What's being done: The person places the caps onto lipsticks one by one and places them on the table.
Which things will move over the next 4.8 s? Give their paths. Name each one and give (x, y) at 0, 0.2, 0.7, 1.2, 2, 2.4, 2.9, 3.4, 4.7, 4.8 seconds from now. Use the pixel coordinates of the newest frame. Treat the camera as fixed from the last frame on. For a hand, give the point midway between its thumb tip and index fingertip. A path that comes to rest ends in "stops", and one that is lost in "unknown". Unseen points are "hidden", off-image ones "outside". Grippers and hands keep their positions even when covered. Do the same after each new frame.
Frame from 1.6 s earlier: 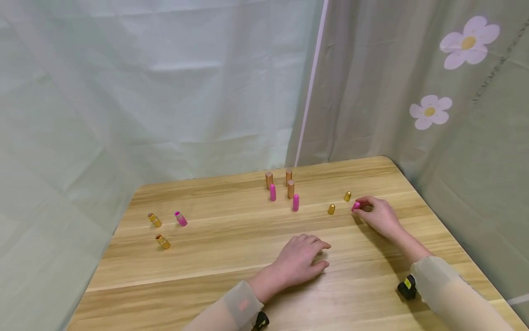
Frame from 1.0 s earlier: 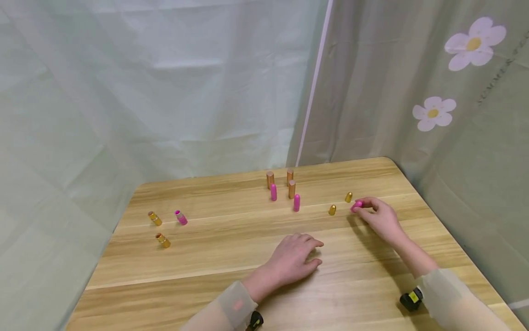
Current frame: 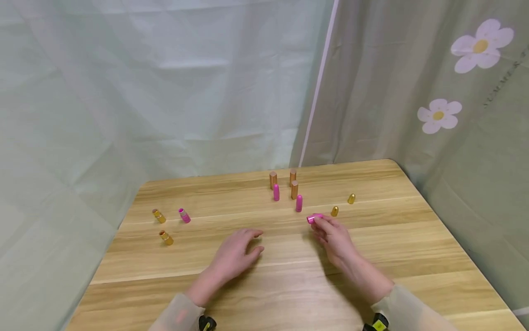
pink lipstick body: (184, 216) (184, 216) (184, 213) (183, 211) (214, 215) (232, 218) (244, 225) (256, 233) (265, 226) (267, 228)
left hand: (254, 241) (239, 235) (183, 203) (176, 211) (178, 219) (222, 222) (246, 236) (249, 239) (255, 233) (257, 233)

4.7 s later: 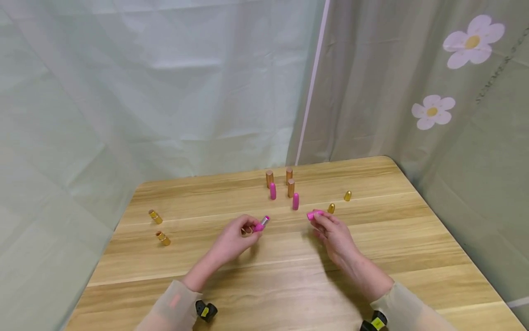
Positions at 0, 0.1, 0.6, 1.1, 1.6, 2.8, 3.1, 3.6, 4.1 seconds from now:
pink lipstick cap: (313, 215) (312, 215) (310, 216) (300, 216) (291, 218) (286, 224) (284, 224) (276, 207) (273, 203)
pink lipstick body: (261, 224) (263, 226) (268, 224) (279, 220) (277, 220) (276, 227) (277, 228) (275, 214) (274, 209)
left hand: (251, 232) (254, 232) (258, 227) (268, 223) (270, 222) (271, 230) (274, 230) (268, 216) (266, 210)
right hand: (305, 214) (304, 214) (301, 216) (291, 215) (284, 218) (282, 221) (280, 220) (296, 219) (311, 224)

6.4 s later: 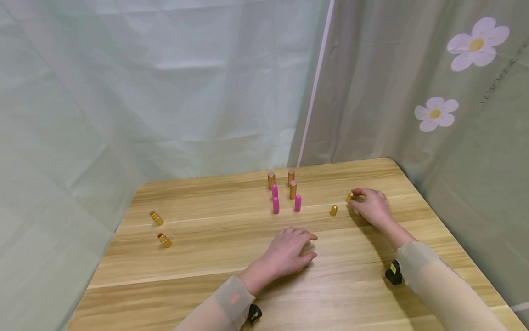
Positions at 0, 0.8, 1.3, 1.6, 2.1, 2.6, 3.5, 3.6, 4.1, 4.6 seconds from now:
gold lipstick cap: (350, 197) (352, 195) (346, 203) (335, 213) (316, 223) stops
gold lipstick body: (164, 240) (164, 240) (164, 240) (164, 240) (164, 240) (164, 240) (165, 240) (165, 240) (165, 238) (176, 232)
left hand: (308, 247) (301, 247) (281, 243) (264, 243) (232, 238) (166, 220) (154, 242) (155, 242) (156, 242) (168, 238)
right hand: (343, 196) (345, 194) (338, 202) (326, 212) (306, 222) stops

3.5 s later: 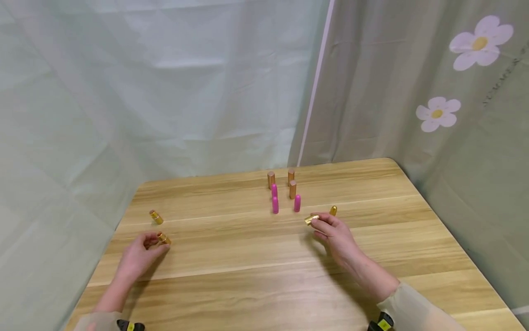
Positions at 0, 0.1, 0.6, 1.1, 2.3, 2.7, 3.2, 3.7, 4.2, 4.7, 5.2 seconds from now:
gold lipstick cap: (312, 220) (312, 220) (311, 221) (312, 220) (311, 218) (299, 219) (293, 222) (286, 225) (285, 226) (287, 228) (290, 224)
gold lipstick body: (164, 239) (164, 239) (164, 238) (175, 231) (243, 227) (268, 225) (275, 226) (273, 227) (274, 228) (279, 232) (287, 230)
left hand: (154, 241) (154, 241) (155, 241) (167, 237) (231, 232) (256, 229) (264, 230) (266, 230) (268, 231) (272, 236) (281, 232)
right hand: (302, 219) (301, 220) (302, 221) (303, 219) (302, 216) (291, 218) (286, 219) (282, 223) (283, 225) (282, 224) (292, 220)

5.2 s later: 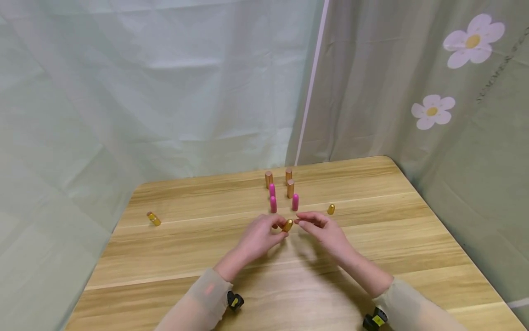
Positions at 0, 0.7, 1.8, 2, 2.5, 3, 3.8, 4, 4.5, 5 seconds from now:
gold lipstick cap: (288, 223) (300, 220) stops
gold lipstick body: (285, 229) (299, 226) stops
gold lipstick cap: (331, 209) (331, 209) (331, 209) (331, 209) (331, 209) (331, 209) (331, 208) (332, 207) (336, 211) (340, 217)
left hand: (279, 232) (291, 227) (289, 226) (286, 231) (299, 256) (312, 271) (308, 268) (304, 265) (282, 258) (236, 242)
right hand: (290, 219) (330, 214) (336, 216) (337, 215) (333, 209) (323, 208) (323, 208) (325, 206) (327, 210) (330, 217)

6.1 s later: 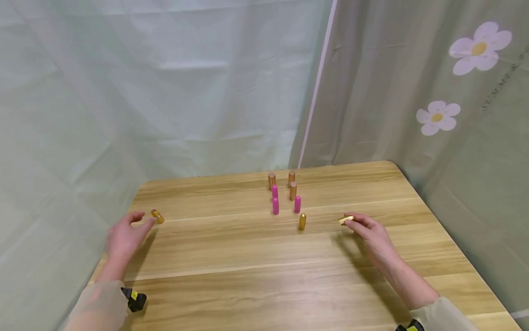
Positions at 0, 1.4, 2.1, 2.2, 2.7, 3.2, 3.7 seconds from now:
gold lipstick cap: (346, 220) (346, 219) (343, 219) (342, 219) (338, 217) (337, 216) (323, 210)
gold lipstick body: (158, 216) (163, 212) (190, 211) (195, 213) (217, 224) (230, 222) (259, 217)
left hand: (138, 216) (153, 215) (182, 215) (187, 217) (207, 228) (220, 225) (248, 220)
right hand: (336, 219) (335, 220) (333, 219) (332, 219) (329, 219) (328, 217) (314, 211)

